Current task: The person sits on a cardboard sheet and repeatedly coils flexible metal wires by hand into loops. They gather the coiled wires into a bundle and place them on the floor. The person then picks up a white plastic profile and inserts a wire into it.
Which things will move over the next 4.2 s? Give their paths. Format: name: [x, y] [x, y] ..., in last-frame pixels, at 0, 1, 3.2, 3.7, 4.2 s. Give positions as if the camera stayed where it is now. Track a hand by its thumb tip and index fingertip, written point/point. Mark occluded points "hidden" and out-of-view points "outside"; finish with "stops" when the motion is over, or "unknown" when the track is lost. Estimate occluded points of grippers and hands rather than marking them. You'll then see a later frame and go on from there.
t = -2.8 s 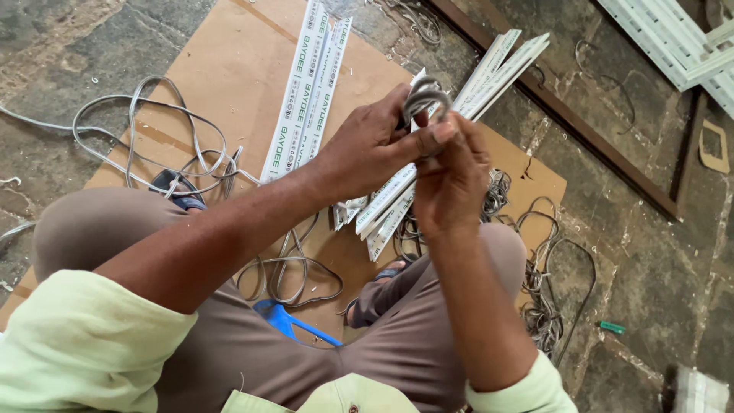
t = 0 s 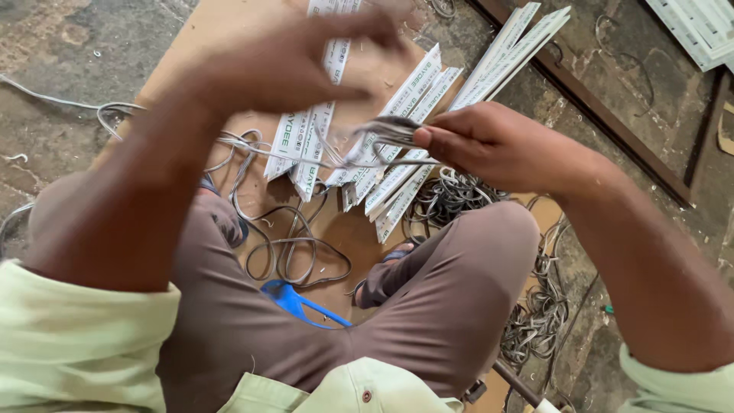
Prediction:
coiled gray flexible wire: [384, 132] [428, 134] [293, 104] [318, 107] [383, 153]
left hand: [374, 92]/[402, 44] [424, 139]/[424, 111] unknown
right hand: [421, 138]/[444, 164] [438, 140]/[441, 136] [358, 185]/[347, 214] [394, 193]/[392, 224] [430, 174]/[452, 183]

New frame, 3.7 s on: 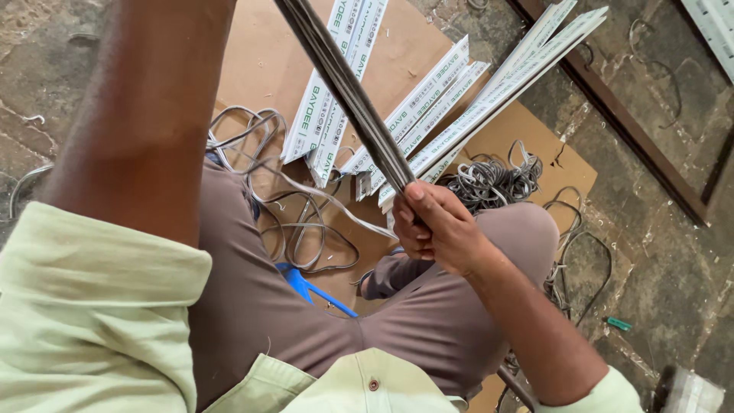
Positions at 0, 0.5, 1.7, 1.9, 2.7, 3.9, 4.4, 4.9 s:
coiled gray flexible wire: [347, 92] [410, 145] [434, 95] [369, 62] [433, 131] [321, 86] [331, 103] [394, 149]
right hand: [418, 188]/[412, 219] [457, 171]/[477, 181] [494, 117]/[502, 118] [478, 127]/[492, 124] [462, 139]/[447, 117] [352, 173]/[347, 193] [399, 201]/[388, 235] [451, 168]/[464, 180]

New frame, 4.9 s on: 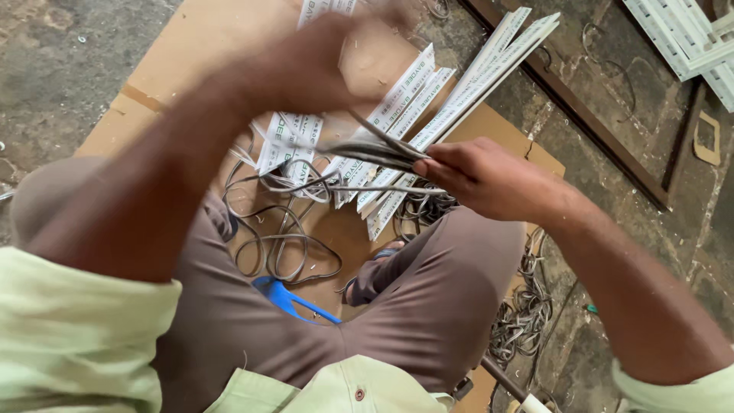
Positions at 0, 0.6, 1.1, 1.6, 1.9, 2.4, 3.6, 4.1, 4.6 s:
coiled gray flexible wire: [365, 153] [414, 131] [408, 104] [325, 73] [321, 65] [401, 119] [388, 120] [300, 108] [354, 120]
left hand: [407, 154]/[424, 82] [416, 137]/[396, 135] [437, 116]/[417, 106] [370, 71]/[352, 77] [351, 60]/[345, 65] [413, 134]/[406, 122] [411, 50]/[412, 81] unknown
right hand: [420, 167]/[434, 179] [501, 129]/[496, 145] [452, 131]/[442, 124] [458, 138]/[461, 136] [430, 158]/[438, 148] [450, 142]/[439, 141] [359, 168]/[354, 168] [364, 168]/[341, 203] [393, 141]/[410, 152]

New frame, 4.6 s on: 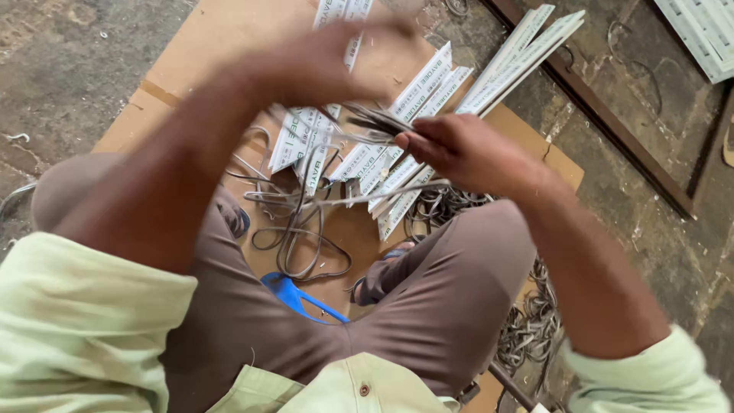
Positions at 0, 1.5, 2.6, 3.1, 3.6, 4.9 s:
coiled gray flexible wire: [367, 122] [429, 95] [345, 114] [358, 99] [408, 118] [399, 78]
right hand: [406, 143]/[423, 155] [449, 134]/[451, 120] [347, 179]/[339, 178] [430, 164]/[407, 206] [432, 139]/[452, 167] [476, 122]/[466, 114]

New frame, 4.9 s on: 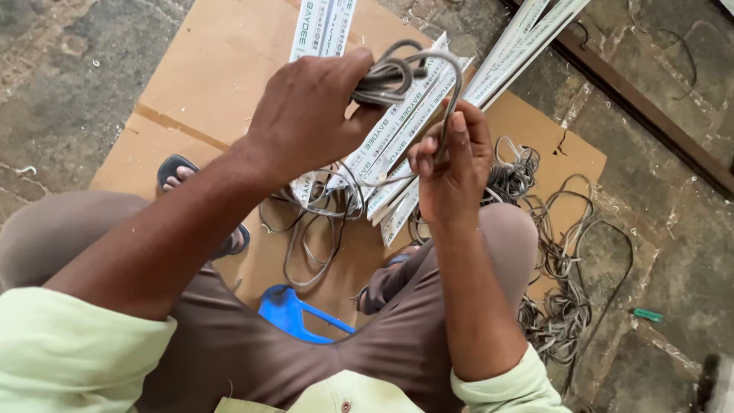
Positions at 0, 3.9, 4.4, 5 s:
coiled gray flexible wire: [373, 85] [350, 166] [386, 210] [385, 125]
left hand: [378, 94]/[360, 83] [351, 186]/[410, 76] [414, 234]/[451, 162] [388, 122]/[371, 122]
right hand: [461, 125]/[451, 116] [380, 202]/[405, 220] [419, 216]/[412, 221] [504, 102]/[484, 112]

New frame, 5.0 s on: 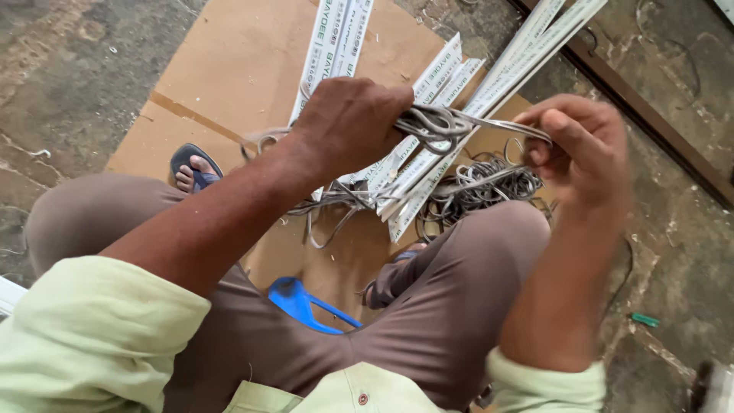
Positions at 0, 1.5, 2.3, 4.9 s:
coiled gray flexible wire: [407, 120] [332, 69] [404, 122] [327, 129]
left hand: [409, 117]/[393, 116] [309, 59]/[310, 51] [423, 137]/[421, 132] unknown
right hand: [528, 100]/[508, 110] [437, 158]/[441, 149] [444, 130]/[436, 135] [393, 238]/[387, 260]

